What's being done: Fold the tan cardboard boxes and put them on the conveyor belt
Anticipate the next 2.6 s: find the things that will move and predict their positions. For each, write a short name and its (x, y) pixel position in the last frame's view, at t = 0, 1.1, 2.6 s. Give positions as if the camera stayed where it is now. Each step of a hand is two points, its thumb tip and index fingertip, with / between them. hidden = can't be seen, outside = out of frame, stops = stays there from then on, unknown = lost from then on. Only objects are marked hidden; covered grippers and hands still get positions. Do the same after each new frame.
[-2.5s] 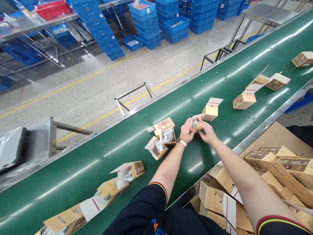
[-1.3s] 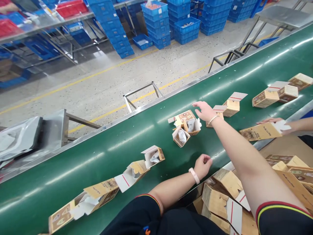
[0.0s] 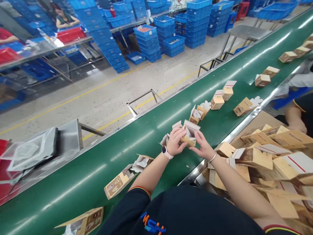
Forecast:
tan cardboard box with red-striped flap: (190, 134) (189, 153) (228, 113)
open tan cardboard box: (203, 110) (203, 110) (239, 103)
left hand: (186, 143)/(187, 131) (185, 151)/(183, 150) (227, 98)/(229, 93)
right hand: (189, 148)/(192, 130) (191, 153)/(193, 151) (234, 102)/(238, 102)

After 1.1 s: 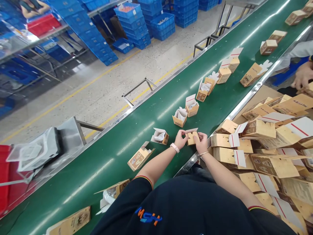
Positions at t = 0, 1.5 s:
tan cardboard box with red-striped flap: (192, 136) (229, 91)
open tan cardboard box: (209, 84) (239, 81)
left hand: (188, 135)/(186, 135) (227, 75)/(229, 70)
right hand: (194, 136)/(196, 135) (234, 81)/(238, 80)

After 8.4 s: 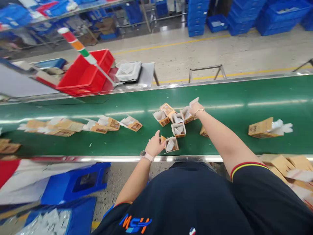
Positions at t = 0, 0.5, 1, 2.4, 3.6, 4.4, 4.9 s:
tan cardboard box with red-striped flap: (265, 129) (273, 131) (233, 95) (234, 93) (260, 87) (281, 83) (281, 83)
tan cardboard box with red-striped flap: (203, 131) (203, 131) (203, 131) (203, 131) (203, 131) (270, 112) (283, 107)
tan cardboard box with red-striped flap: (188, 114) (205, 111) stops
open tan cardboard box: (171, 145) (179, 149) (179, 149) hidden hidden hidden hidden
left hand: (164, 142)/(158, 131) (175, 129)/(173, 121) (206, 91)/(206, 84) (227, 99)/(228, 99) (258, 96)/(257, 95) (264, 112)/(270, 109) (275, 111)/(275, 108)
right hand: (187, 111)/(189, 110) (271, 128)/(277, 129) (242, 96)/(242, 99) (230, 99)/(229, 101) (290, 108)/(299, 100) (269, 113)/(267, 110) (273, 110)/(278, 110)

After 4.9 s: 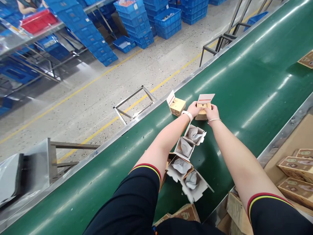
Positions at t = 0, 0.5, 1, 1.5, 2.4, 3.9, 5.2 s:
tan cardboard box with red-striped flap: (204, 108) (216, 103) stops
tan cardboard box with red-striped flap: (195, 135) (201, 127) (206, 117) (213, 111) (223, 95) stops
tan cardboard box with red-striped flap: (185, 148) (185, 148) (185, 148) (185, 148) (207, 117) (216, 108) (231, 90)
tan cardboard box with red-striped flap: (133, 200) (133, 200) (133, 200) (133, 200) (133, 200) (133, 200) (184, 117)
left hand: (203, 109)/(202, 105) (185, 125)/(180, 126) (196, 126)/(203, 118) (206, 112)/(203, 106) (208, 129)/(205, 105) (216, 102)/(211, 99) (178, 127)/(180, 118)
right hand: (203, 108)/(206, 105) (206, 137)/(204, 125) (203, 128)/(205, 116) (211, 113)/(218, 110) (207, 126)/(210, 120) (218, 104)/(224, 104) (187, 130)/(183, 117)

